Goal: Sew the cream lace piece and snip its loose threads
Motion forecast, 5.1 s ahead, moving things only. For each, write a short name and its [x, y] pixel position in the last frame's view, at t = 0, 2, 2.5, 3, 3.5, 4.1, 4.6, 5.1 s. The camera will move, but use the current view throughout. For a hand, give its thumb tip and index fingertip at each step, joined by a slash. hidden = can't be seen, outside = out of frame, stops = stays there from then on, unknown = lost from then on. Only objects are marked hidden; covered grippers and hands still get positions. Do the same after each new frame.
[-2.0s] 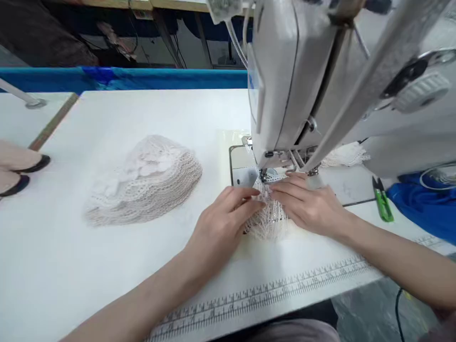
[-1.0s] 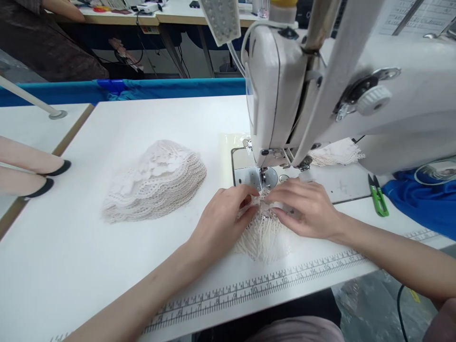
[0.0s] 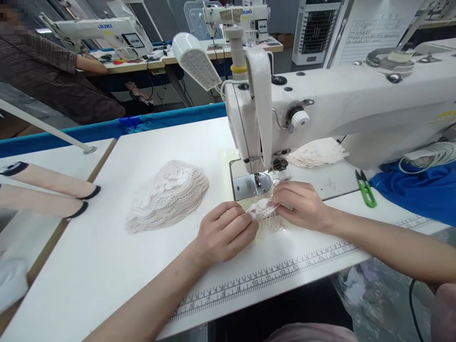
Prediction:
cream lace piece: [265, 216] [251, 237] [225, 249] [242, 240] [243, 232] [245, 238] [251, 257] [265, 265]
left hand: [251, 217]/[254, 230] [244, 251]/[239, 230] [250, 211]/[245, 211] [260, 212]/[253, 201] [254, 200]/[254, 205] [261, 211]/[261, 211] [256, 245]/[271, 251] [255, 248]/[277, 262]

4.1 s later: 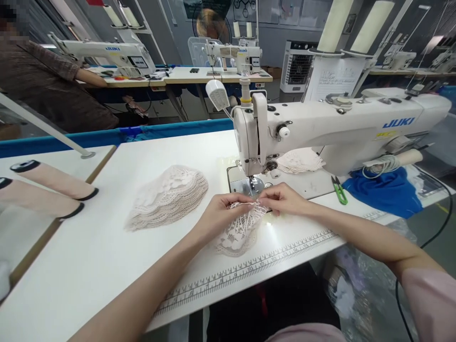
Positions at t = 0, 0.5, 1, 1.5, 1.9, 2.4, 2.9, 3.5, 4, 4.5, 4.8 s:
cream lace piece: [242, 229] [248, 236] [260, 240] [260, 237] [263, 240] [264, 242] [264, 242] [264, 242] [264, 241] [257, 237] [255, 237]
green thread snips: [339, 191] [337, 192] [335, 193] [307, 212] [283, 228] [283, 227] [283, 227] [283, 228] [284, 227] [288, 213] [284, 211]
left hand: [256, 205]/[256, 206] [252, 227]/[264, 230] [252, 228]/[269, 236] [253, 225]/[259, 230] [255, 228]/[262, 233] [255, 229]/[262, 234] [255, 229]/[263, 234] [255, 229]/[262, 235] [256, 228]/[262, 233] [266, 214]/[264, 208] [262, 211]/[263, 210]
right hand: [257, 203]/[259, 210] [317, 187]/[311, 185] [340, 198]/[327, 190] [317, 211]/[298, 199] [285, 231]/[271, 215] [285, 230]/[271, 216] [284, 229]/[271, 217] [285, 230]/[268, 217] [284, 231]/[270, 216] [268, 213]/[271, 215] [266, 215]/[266, 205]

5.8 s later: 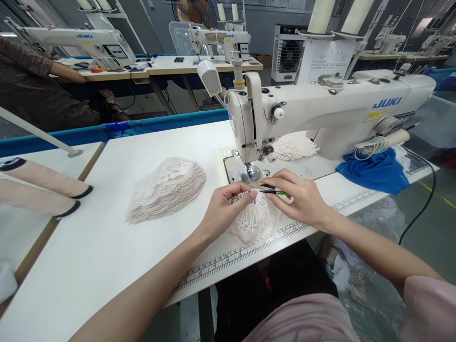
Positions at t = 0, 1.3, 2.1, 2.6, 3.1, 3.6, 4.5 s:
cream lace piece: [253, 218] [252, 218] [255, 223] [254, 226] stops
left hand: [261, 193]/[260, 196] [260, 193]/[261, 196] [264, 198]/[261, 204] [266, 202]/[259, 212] [265, 201]/[262, 210] stops
right hand: [270, 194]/[261, 181] [268, 195]/[259, 182] [267, 196]/[256, 182] [271, 194]/[258, 181] [270, 202]/[258, 186] [277, 201]/[267, 190] [277, 203]/[268, 191]

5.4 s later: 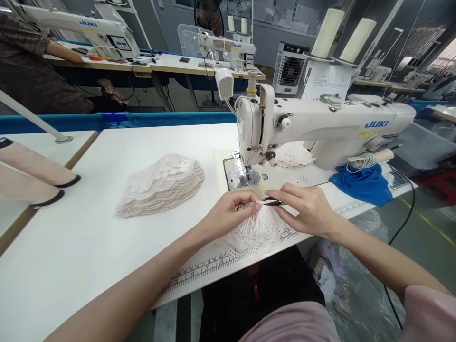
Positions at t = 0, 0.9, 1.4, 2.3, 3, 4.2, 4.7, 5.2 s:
right hand: [277, 205]/[269, 194] [277, 204]/[268, 195] [276, 207]/[266, 197] [275, 208]/[266, 196] [276, 208]/[268, 197] [276, 210]/[269, 201] [275, 205]/[268, 194] [266, 206]/[263, 202]

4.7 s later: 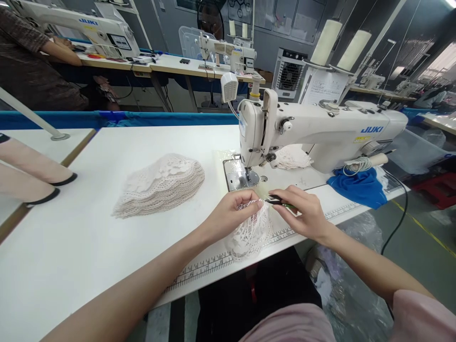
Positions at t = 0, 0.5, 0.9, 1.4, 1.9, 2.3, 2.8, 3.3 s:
green thread snips: [281, 202] [283, 202] [288, 197] [288, 200] [294, 188] [286, 205] [281, 204] [286, 201]
left hand: [266, 200]/[259, 214] [267, 202]/[269, 210] [267, 201]/[264, 212] [267, 201]/[263, 213] [271, 212]/[263, 220] [268, 203]/[267, 212] [269, 204]/[270, 209] [268, 208]/[267, 209]
right hand: [276, 206]/[269, 195] [267, 206]/[264, 202] [270, 194]/[273, 197] [265, 200]/[264, 197] [275, 183]/[278, 193] [276, 210]/[271, 194] [276, 209]/[271, 193] [265, 205]/[268, 204]

